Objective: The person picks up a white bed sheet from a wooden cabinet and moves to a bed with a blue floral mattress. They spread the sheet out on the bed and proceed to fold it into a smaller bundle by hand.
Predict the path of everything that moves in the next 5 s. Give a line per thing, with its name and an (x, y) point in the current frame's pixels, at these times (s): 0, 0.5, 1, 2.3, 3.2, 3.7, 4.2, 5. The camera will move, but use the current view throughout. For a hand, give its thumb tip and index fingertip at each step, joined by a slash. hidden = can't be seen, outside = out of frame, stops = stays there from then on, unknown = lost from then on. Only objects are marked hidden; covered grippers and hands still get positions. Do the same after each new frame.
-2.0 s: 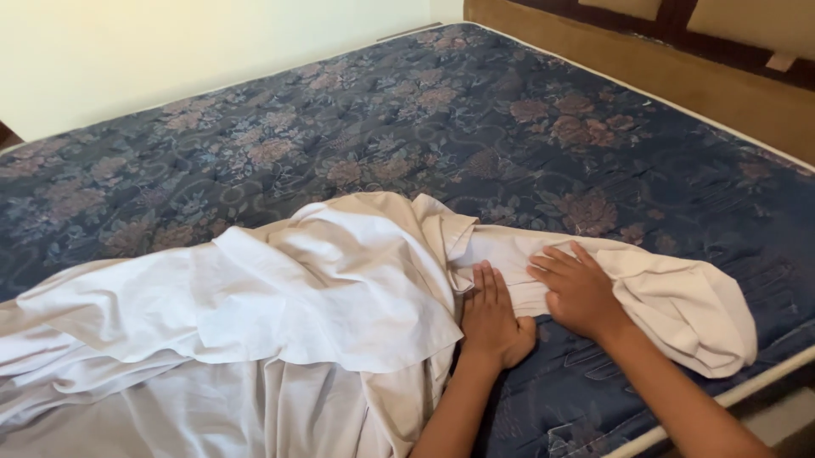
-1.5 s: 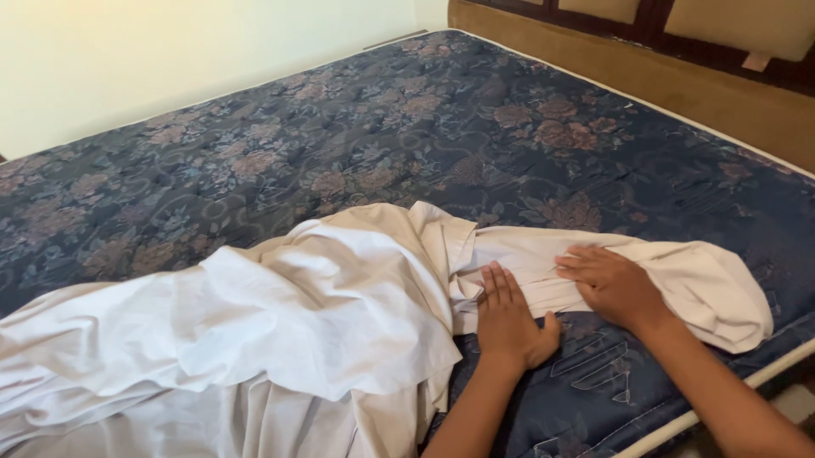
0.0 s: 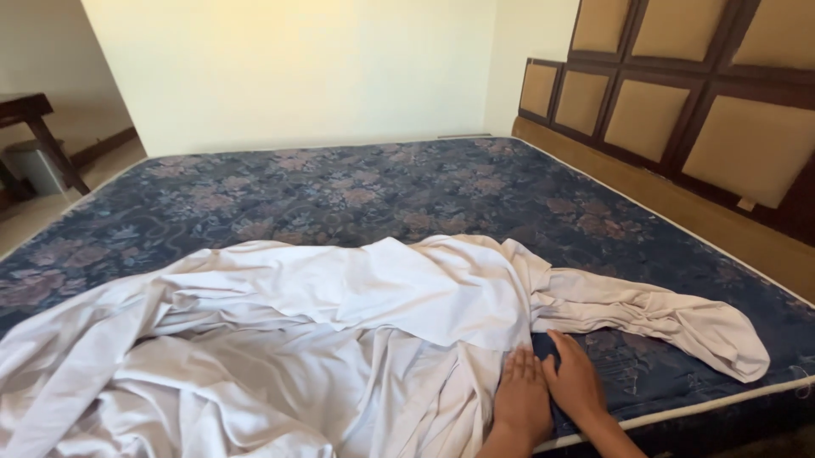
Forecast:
white bed sheet: (357, 328) (340, 337) (339, 332) (351, 339) (320, 368) (320, 349) (334, 343) (341, 348)
left hand: (543, 392)/(534, 355) (461, 358)/(451, 320) (432, 344)/(419, 309) (436, 296)/(437, 267) (370, 291)/(369, 270) (374, 311)/(360, 285) (392, 364)/(373, 341) (425, 435)/(410, 399)
right hand: (549, 354)/(552, 330) (514, 337)/(519, 302) (466, 340)/(469, 303) (469, 293)/(457, 268) (389, 281)/(385, 263) (394, 311)/(392, 284) (427, 341)/(428, 317) (462, 410)/(453, 374)

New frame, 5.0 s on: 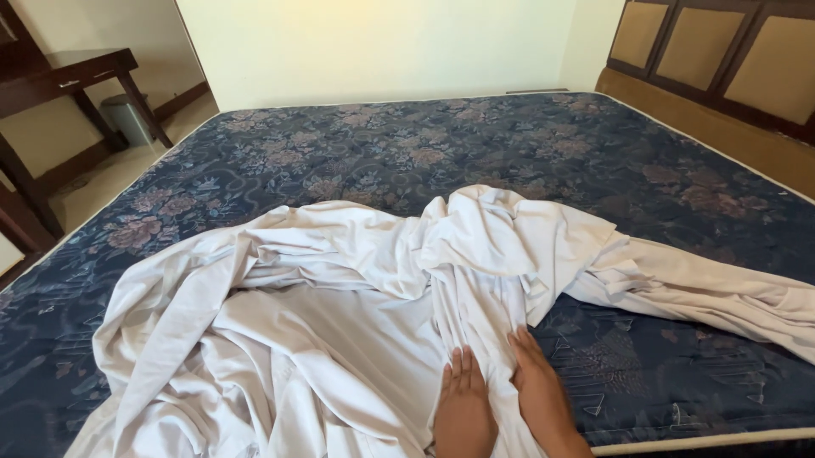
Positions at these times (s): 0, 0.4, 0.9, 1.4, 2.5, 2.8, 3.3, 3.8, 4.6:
white bed sheet: (401, 299) (406, 293) (380, 284) (382, 290) (390, 289) (393, 289) (393, 292) (386, 292) (395, 291)
left hand: (482, 390)/(469, 354) (481, 338)/(476, 300) (423, 247)/(415, 225) (426, 277)/(412, 255) (420, 331)/(413, 311) (429, 350)/(423, 327) (491, 414)/(423, 355) (469, 398)/(420, 355) (466, 390)/(463, 369)
right hand: (522, 372)/(514, 336) (533, 320)/(515, 279) (465, 247)/(451, 217) (448, 270)/(439, 248) (474, 318)/(470, 290) (482, 354)/(476, 319) (480, 359)/(474, 325) (492, 366)/(459, 329) (503, 376)/(481, 365)

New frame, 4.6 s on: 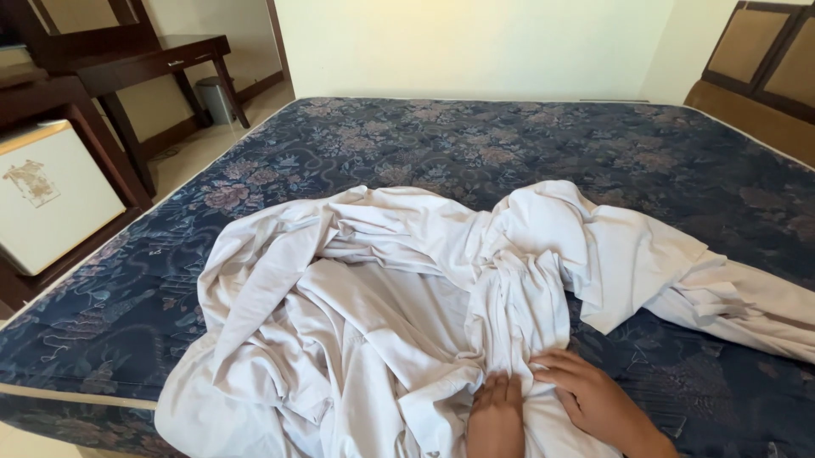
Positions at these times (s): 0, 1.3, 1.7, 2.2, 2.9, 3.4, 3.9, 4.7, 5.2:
white bed sheet: (452, 286) (391, 266) (382, 266) (393, 265) (397, 275) (384, 294) (443, 112) stops
left hand: (514, 398)/(512, 376) (367, 282)/(363, 255) (370, 291)/(360, 264) (371, 291)/(359, 267) (411, 395)/(367, 349) (398, 389)/(364, 343) (385, 378)/(354, 333) (465, 281)/(449, 257) (494, 109)/(463, 79)
right hand: (559, 390)/(537, 375) (396, 280)/(385, 258) (390, 286)/(380, 255) (422, 303)/(406, 283) (422, 357)/(423, 318) (429, 363)/(429, 335) (434, 352)/(431, 322) (515, 253)/(504, 228) outside

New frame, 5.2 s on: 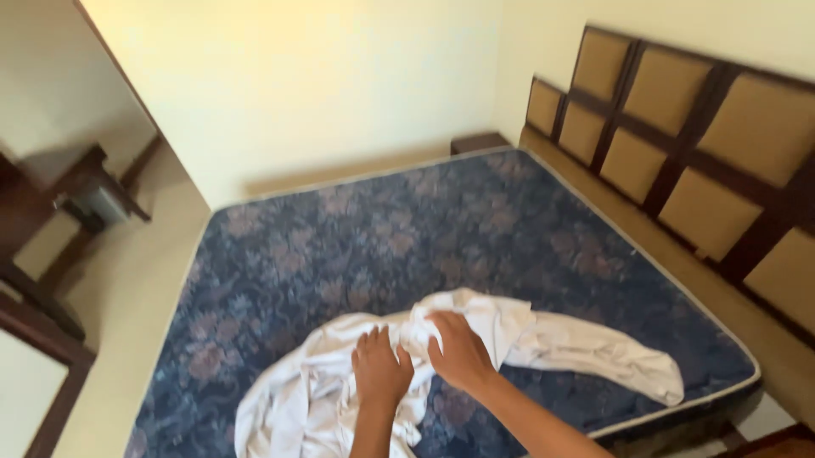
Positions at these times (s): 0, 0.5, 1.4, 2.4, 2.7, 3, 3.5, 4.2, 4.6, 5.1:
left hand: (398, 348)/(382, 326) (411, 273)/(399, 255) (356, 294)/(348, 272) (331, 280)/(323, 258) (323, 268)/(317, 249) (327, 271)/(327, 252) (352, 295)/(358, 271) (378, 325)/(391, 295) (317, 329)/(334, 300) (287, 354)/(306, 325)
right hand: (434, 335)/(429, 316) (441, 261)/(437, 246) (393, 289)/(402, 266) (358, 263)/(368, 245) (375, 252)/(389, 236) (388, 269)/(410, 253) (410, 314)/(440, 298) (437, 353)/(475, 339) (379, 360)/(416, 349) (339, 385)/(376, 371)

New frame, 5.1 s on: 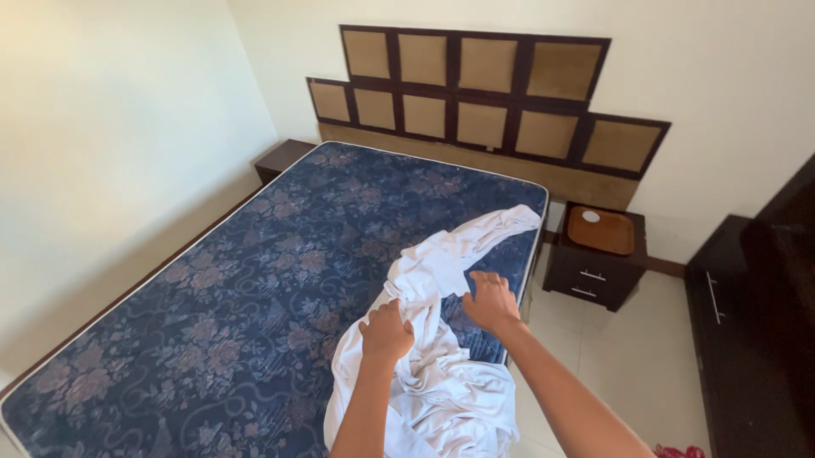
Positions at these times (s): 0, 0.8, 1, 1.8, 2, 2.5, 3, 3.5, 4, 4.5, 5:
left hand: (408, 325)/(396, 303) (439, 395)/(430, 367) (448, 398)/(439, 368) outside outside/(450, 457) outside outside/(448, 437) outside/(410, 420) outside/(406, 423) (365, 436)/(380, 398) (326, 414)/(344, 384)
right hand: (468, 295)/(475, 273) (531, 379)/(534, 352) (546, 395)/(550, 366) outside outside outside outside outside outside outside outside/(421, 446)

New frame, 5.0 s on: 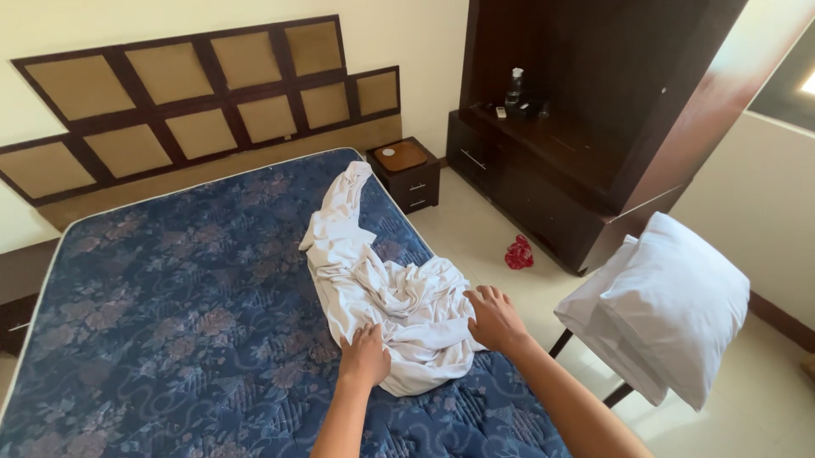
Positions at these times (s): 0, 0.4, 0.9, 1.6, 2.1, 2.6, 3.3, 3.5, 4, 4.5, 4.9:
white bed sheet: (372, 288) (372, 288) (372, 288) (395, 301) (395, 310) (400, 312) (397, 311) stops
left hand: (385, 350)/(376, 324) (391, 356)/(383, 330) (420, 369)/(410, 341) (419, 400)/(399, 359) (432, 413)/(398, 374) (429, 422)/(406, 385) (420, 407)/(395, 364) (418, 398)/(392, 359) (409, 386)/(388, 358) (411, 378)/(388, 350) (411, 378)/(390, 352)
right hand: (471, 318)/(467, 290) (456, 333)/(452, 304) (444, 359)/(438, 331) (428, 391)/(426, 352) (424, 397)/(423, 362) (428, 403)/(427, 369) (418, 393)/(420, 359) (414, 388)/(417, 357) stops

